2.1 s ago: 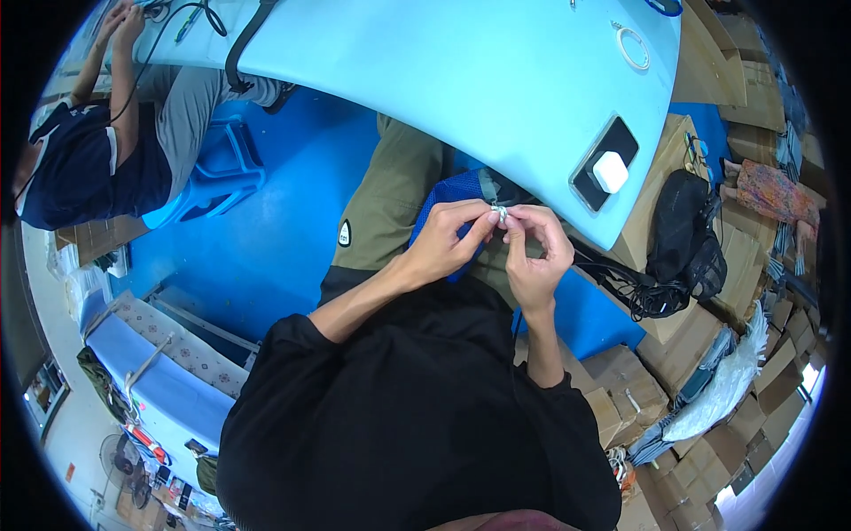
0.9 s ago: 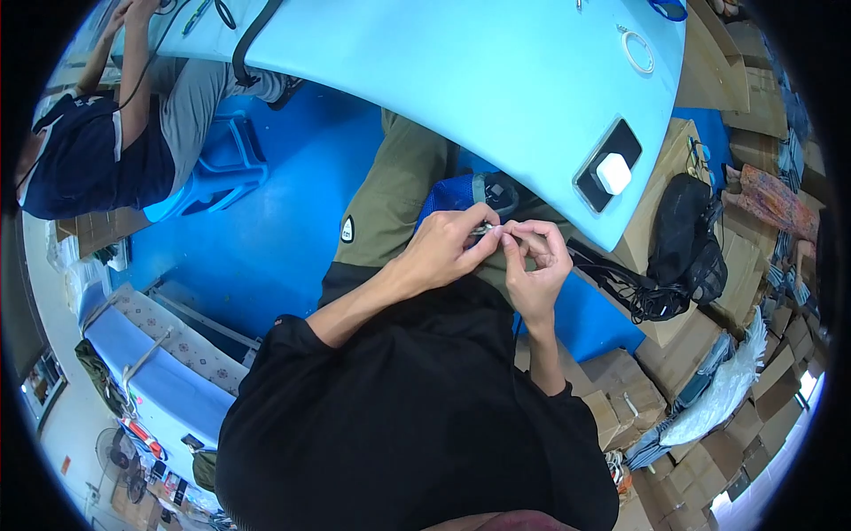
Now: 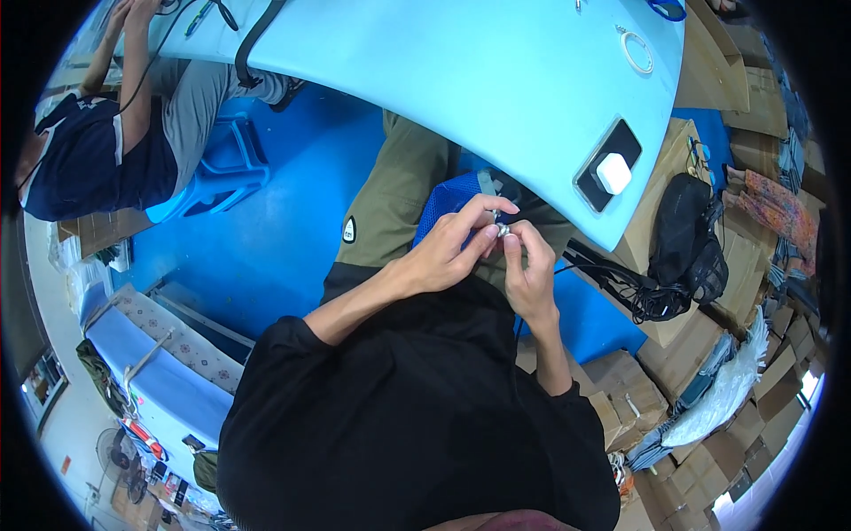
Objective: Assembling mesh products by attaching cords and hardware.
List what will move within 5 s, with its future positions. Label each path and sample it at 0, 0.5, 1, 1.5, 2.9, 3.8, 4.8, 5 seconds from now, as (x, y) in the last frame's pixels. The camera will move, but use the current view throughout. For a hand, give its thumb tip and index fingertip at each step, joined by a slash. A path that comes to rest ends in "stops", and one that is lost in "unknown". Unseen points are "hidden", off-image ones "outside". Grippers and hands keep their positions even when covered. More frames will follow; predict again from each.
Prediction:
blue mesh drawstring pouch: (452, 200) (469, 206) (465, 234) (457, 243) (519, 118) hidden hidden hidden
blue mesh drawstring pouch: hidden hidden hidden hidden hidden outside outside (458, 10)
small gray cord lock: (499, 227) (486, 275) (471, 312) hidden hidden hidden hidden hidden
left hand: (496, 232)/(512, 205) (464, 270)/(463, 268) (456, 314)/(448, 301) (458, 328)/(427, 306) outside/(573, 1) (375, 49)/(392, 41) (417, 4)/outside (395, 69)/(400, 58)
right hand: (505, 232)/(505, 238) (506, 280)/(511, 302) (492, 319)/(486, 325) (471, 326)/(479, 326) (510, 319)/(513, 320) (500, 273)/(503, 269) (508, 310)/(511, 303) (510, 313)/(512, 306)

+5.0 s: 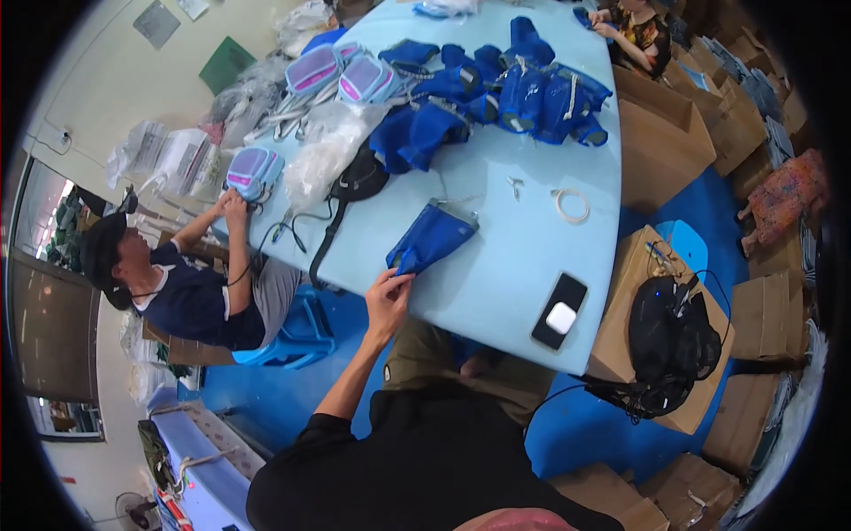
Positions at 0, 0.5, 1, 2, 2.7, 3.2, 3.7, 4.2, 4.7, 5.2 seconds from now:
blue mesh drawstring pouch: (432, 236) (423, 267) (425, 267) (429, 263) (434, 271) (436, 268) (435, 264) (408, 242) (424, 301) (442, 284)
left hand: (406, 281)/(408, 273) (376, 286)/(373, 278) (458, 278)/(452, 250) (451, 277)/(448, 249) (481, 260)/(484, 263) (502, 299)/(508, 282) (467, 243)/(473, 257) (369, 217)/(389, 228) (332, 217)/(352, 226) (407, 237)/(383, 220)
right hand: (532, 444)/(536, 439) (512, 379)/(510, 363) (479, 259)/(483, 253) (569, 265)/(563, 281) (453, 320)/(468, 293) (466, 324)/(468, 313) (451, 311)/(464, 293) (424, 300)/(426, 280) (470, 331)/(458, 319) (482, 319)/(473, 309)

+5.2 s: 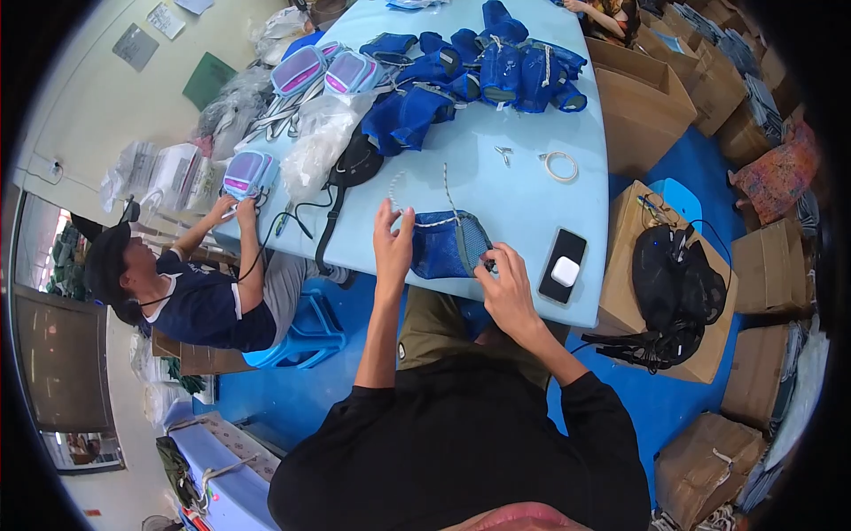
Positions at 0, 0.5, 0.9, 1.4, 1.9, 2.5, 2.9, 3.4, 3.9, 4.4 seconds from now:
blue mesh drawstring pouch: (448, 246) (453, 256) (434, 274) (449, 269) (456, 272) (484, 321) (495, 338) (537, 345) (539, 329) (517, 335)
left hand: (409, 208)/(384, 197) (450, 211)/(457, 217) (356, 195)/(376, 202) (403, 214)/(419, 212) (431, 253)/(436, 248) (430, 259)/(434, 267) (468, 290)/(468, 289) (478, 280)/(483, 282) (447, 267)/(458, 260) (400, 259)/(416, 255)
right hand: (490, 280)/(480, 270) (469, 295)/(467, 284) (453, 315)/(457, 310) (472, 307)/(471, 299) (485, 310)/(483, 305) (509, 298)/(512, 294) (523, 311)/(525, 304) (566, 305)/(561, 296) (577, 289)/(577, 287) (545, 322)/(557, 322)

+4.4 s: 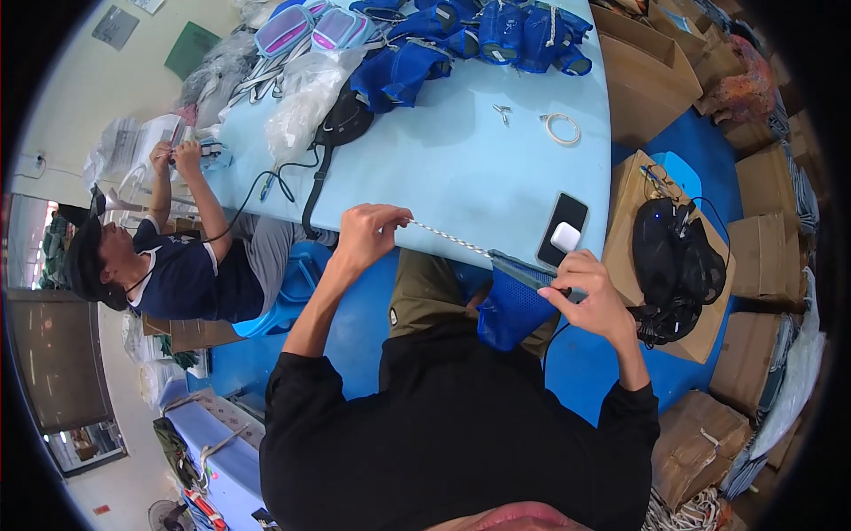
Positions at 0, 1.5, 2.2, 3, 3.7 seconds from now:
blue mesh drawstring pouch: (515, 303) (496, 314) (497, 304) (490, 297) (501, 300)
left hand: (391, 221)/(408, 217) (386, 220)/(391, 219) (405, 214)/(434, 229) (408, 223)/(414, 218) (414, 225)/(408, 211)
right hand: (545, 291)/(557, 291) (520, 295)/(533, 300) (516, 288)/(512, 278) (509, 289)/(509, 283) (517, 291)/(521, 286)

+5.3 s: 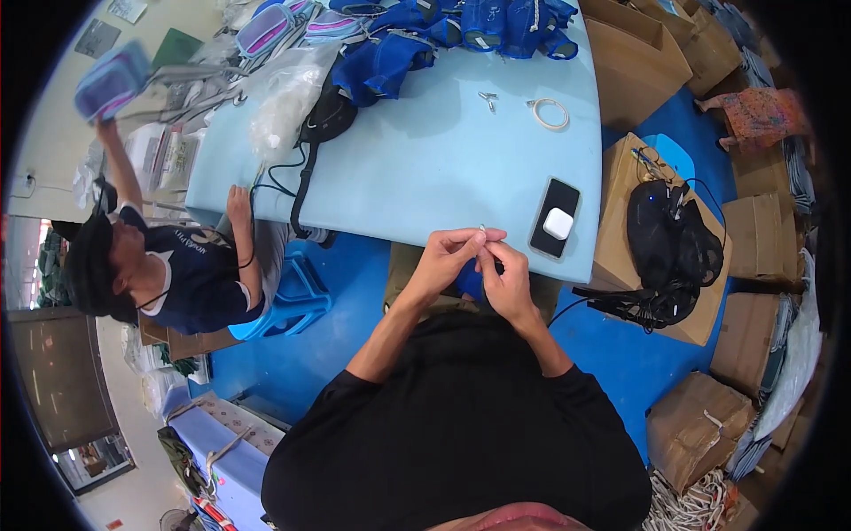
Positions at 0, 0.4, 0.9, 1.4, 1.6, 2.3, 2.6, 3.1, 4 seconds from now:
blue mesh drawstring pouch: (469, 280) (468, 279) (465, 276) (458, 285) (455, 284) (442, 285) (445, 284) (433, 296) (459, 284)
left hand: (483, 234)/(498, 242) (466, 220)/(483, 236) (442, 196)/(460, 208) (414, 167)/(427, 178) (387, 153)/(395, 159) (386, 140)/(399, 147) (383, 133)/(394, 137) (374, 131)/(385, 134) (478, 191)/(496, 213)
right hand: (479, 247)/(478, 252) (478, 255)/(475, 244) (464, 305)/(457, 285) (461, 324)/(460, 314) (462, 320)/(457, 309) (456, 298)/(463, 280) (458, 320)/(468, 310) (451, 321)/(450, 285) (467, 249)/(462, 255)

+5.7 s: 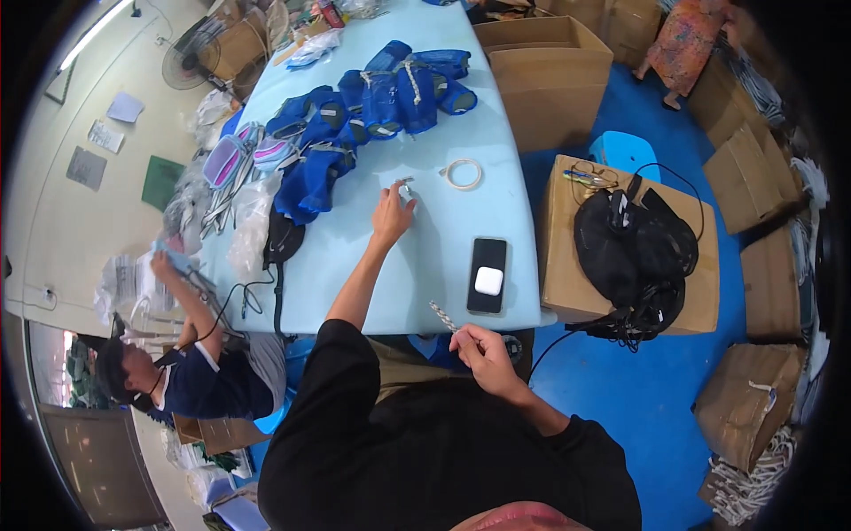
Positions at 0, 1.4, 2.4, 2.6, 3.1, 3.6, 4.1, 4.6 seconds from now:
small gray cord lock: (406, 194) (425, 311) (435, 329) (435, 331) (437, 334) (440, 331) (437, 334) (421, 322)
left hand: (413, 201)/(406, 189) (423, 315)/(433, 304) (435, 327)/(442, 318) (436, 328)/(443, 319) (437, 332)/(445, 327) (439, 337)/(448, 323) (439, 338)/(447, 326) (424, 326)/(432, 316)
right hand: (456, 334)/(452, 350) (444, 316)/(434, 326) (447, 332)/(439, 339) (445, 331)/(439, 344) (447, 334)/(444, 333) (447, 333)/(449, 333) (445, 336)/(449, 335) (453, 331)/(457, 330)

